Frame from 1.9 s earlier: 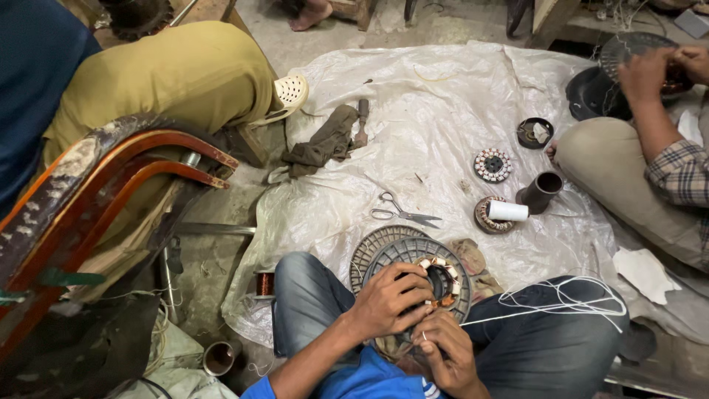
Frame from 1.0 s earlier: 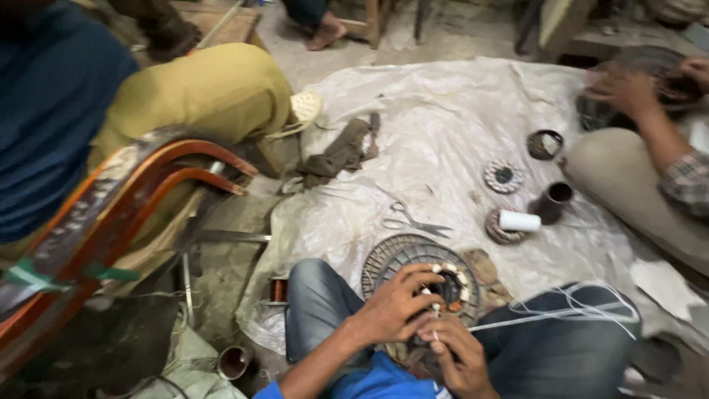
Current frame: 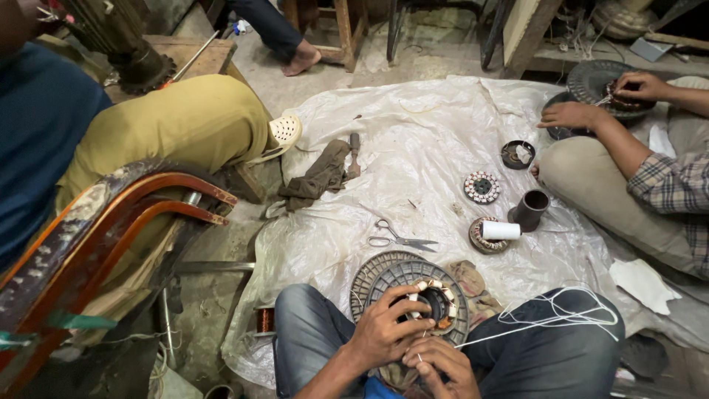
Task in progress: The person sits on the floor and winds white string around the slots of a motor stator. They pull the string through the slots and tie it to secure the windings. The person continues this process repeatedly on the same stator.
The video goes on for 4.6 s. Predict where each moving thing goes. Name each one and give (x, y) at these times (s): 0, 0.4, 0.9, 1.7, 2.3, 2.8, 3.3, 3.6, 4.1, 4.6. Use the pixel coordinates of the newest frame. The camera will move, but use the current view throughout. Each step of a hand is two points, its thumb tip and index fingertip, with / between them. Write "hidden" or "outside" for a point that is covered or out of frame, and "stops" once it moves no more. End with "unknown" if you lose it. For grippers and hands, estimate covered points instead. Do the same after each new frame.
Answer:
white string: (537, 324) (539, 328) (537, 333) (522, 313) (462, 329) (447, 333) (448, 352) (430, 303) (420, 329) (421, 361)
left hand: (424, 335)/(429, 323) (421, 336)/(430, 324) (422, 331)/(428, 319) (428, 376)/(424, 345) (344, 340)/(343, 346) (327, 320)/(323, 312) (359, 358)/(363, 354) (284, 304)/(266, 290) (304, 313)/(313, 320) (420, 386)/(418, 341)
right hand: (417, 365)/(413, 365) (405, 376)/(408, 372) outside/(410, 395) (456, 347)/(463, 342) (518, 327)/(521, 318) (502, 344)/(500, 332) (465, 360)/(467, 349) (504, 321)/(509, 319) (478, 341)/(481, 334) (425, 375)/(427, 364)

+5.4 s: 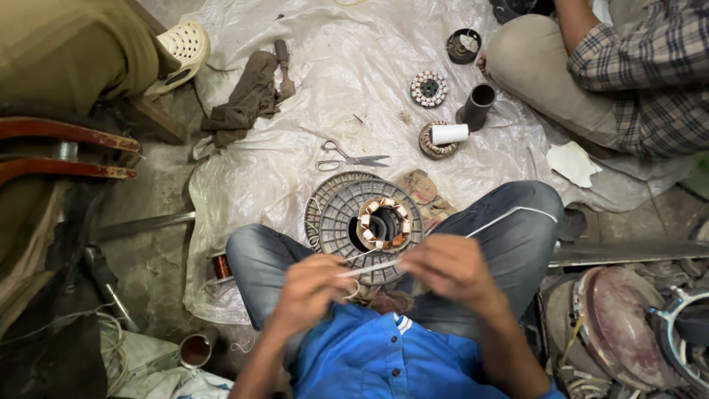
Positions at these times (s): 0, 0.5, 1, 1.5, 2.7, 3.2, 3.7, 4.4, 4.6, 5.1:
white string: (379, 266) (341, 260) (330, 263) (343, 259) (305, 252) (305, 253) (303, 252) (303, 254) (304, 252) (368, 276)
left hand: (336, 284)/(344, 280) (282, 248)/(266, 230) (376, 287)/(378, 267) (368, 268)/(369, 259) (382, 268)/(378, 265) (378, 252)/(374, 246) (375, 246)/(375, 232) (374, 260)/(381, 250) (377, 280)/(383, 270) (393, 310)/(396, 296)
right hand: (402, 264)/(406, 255) (405, 262)/(405, 251) (418, 252)/(419, 239) (411, 256)/(419, 240) (399, 267)/(402, 258) (407, 246)/(407, 245) (404, 228)/(404, 224) (393, 240)/(395, 219) (409, 248)/(417, 216) (378, 337)/(370, 310)

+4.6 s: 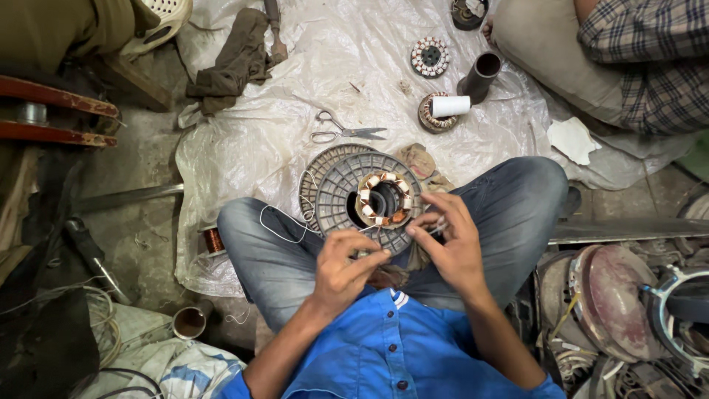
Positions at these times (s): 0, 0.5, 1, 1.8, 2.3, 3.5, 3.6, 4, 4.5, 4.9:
white string: (304, 233) (370, 257) (368, 248) (376, 232) (376, 237) (404, 217) (444, 207) (476, 199) (462, 194) (471, 200)
left hand: (379, 261)/(385, 251) (394, 290)/(398, 277) (383, 286)/(400, 271) (372, 261)/(385, 258) (374, 263)/(382, 260) (304, 254)/(308, 246) (320, 261)/(325, 254) (340, 270)/(350, 265) (340, 275)/(352, 260) (340, 282)/(353, 265)
right hand: (411, 229)/(421, 196) (381, 319)/(374, 292) (419, 265)/(409, 256) (431, 236)/(438, 228) (404, 242)/(415, 222) (498, 189)/(499, 196) (570, 170)/(579, 170) (411, 227)/(421, 218) (469, 190)/(489, 174) (503, 186)/(501, 195)

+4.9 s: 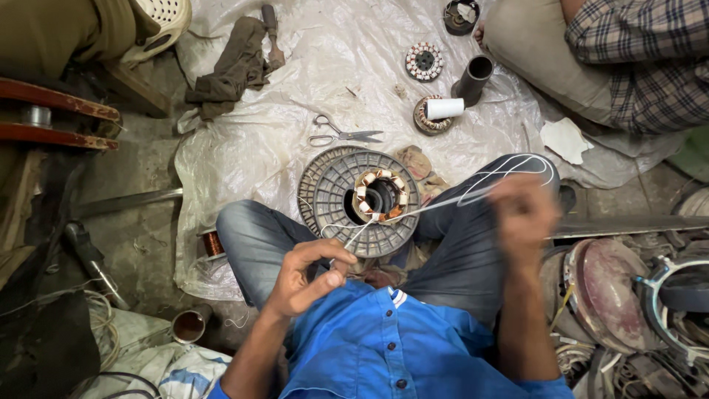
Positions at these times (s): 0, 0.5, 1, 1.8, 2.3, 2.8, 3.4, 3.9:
white string: (465, 196) (481, 177) (495, 172) (502, 173) (499, 175) (494, 175) (489, 175) (487, 175)
left hand: (338, 278)/(351, 262) (343, 284)/(358, 270) (353, 279)/(367, 280) (381, 231)/(411, 210) (369, 218)/(376, 205) (368, 221)/(373, 211) (366, 225)/(371, 212) (373, 223)/(373, 213)
right hand: (496, 182)/(495, 191) (434, 217)/(435, 213) (404, 242)/(406, 225) (374, 254)/(370, 239) (391, 237)/(393, 230) (386, 241)/(391, 235) (383, 246)/(384, 242) (378, 246)/(384, 241)

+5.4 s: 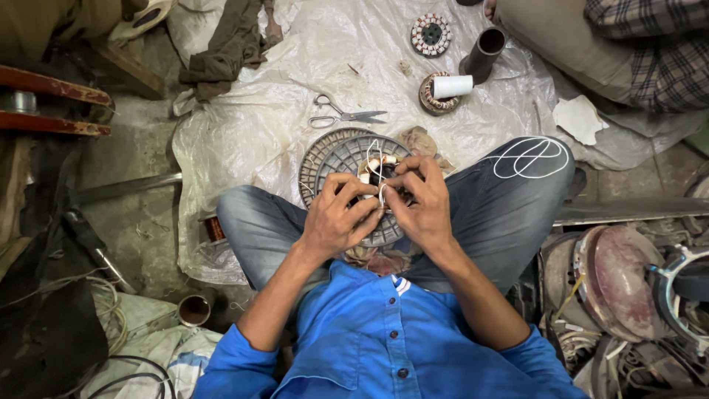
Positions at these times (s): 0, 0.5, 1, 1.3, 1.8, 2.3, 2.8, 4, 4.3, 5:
white string: (498, 160) (500, 156) (502, 159) (498, 160) (505, 167) (512, 186) (516, 186) (512, 191) (475, 208) (510, 200)
left hand: (379, 211)/(376, 199) (378, 211)/(380, 198) (382, 214)/(382, 202) (381, 212)/(381, 199) (381, 211)/(381, 199) (378, 211)/(378, 199) (366, 222)/(377, 204) (370, 262)/(380, 251) (377, 277)/(386, 266) (377, 285)/(381, 277)
right hand: (387, 189)/(391, 182) (385, 183)/(389, 174) (411, 216)/(426, 190) (469, 202)/(479, 190) (409, 230)/(422, 199) (372, 286)/(367, 274) (367, 282)/(368, 275) (395, 292)/(399, 277) (461, 157)/(471, 156) (436, 166)/(436, 160)

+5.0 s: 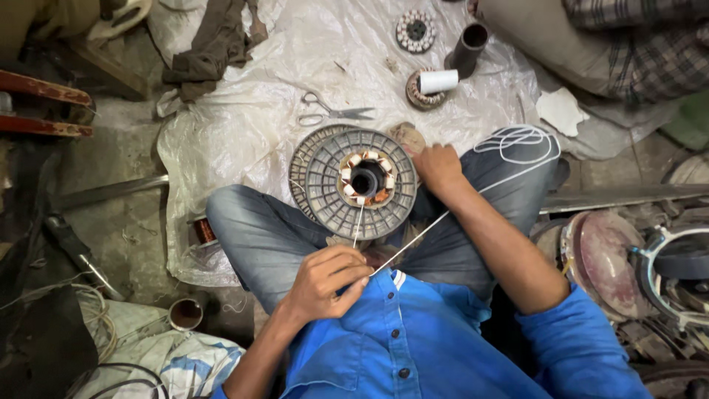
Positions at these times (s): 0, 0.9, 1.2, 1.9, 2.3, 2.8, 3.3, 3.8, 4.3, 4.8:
white string: (487, 187) (481, 180) (448, 201) (481, 180) (483, 180) (483, 169) stops
left hand: (365, 279)/(368, 271) (369, 280)/(370, 275) (355, 261)/(353, 250) (367, 261)/(365, 254) (373, 259)/(368, 248) (357, 244)/(340, 226) (369, 243)/(368, 239) (368, 227)/(355, 222) (358, 230)/(352, 227) (358, 228)/(357, 216)
right hand: (416, 161)/(416, 156) (399, 140)/(402, 139) (420, 133)/(416, 124) (402, 252)/(395, 234) (419, 232)/(418, 226) (395, 212)/(400, 209) (400, 212)/(406, 209) (392, 182)/(399, 183) (393, 178)/(399, 179) (369, 193)/(373, 186)

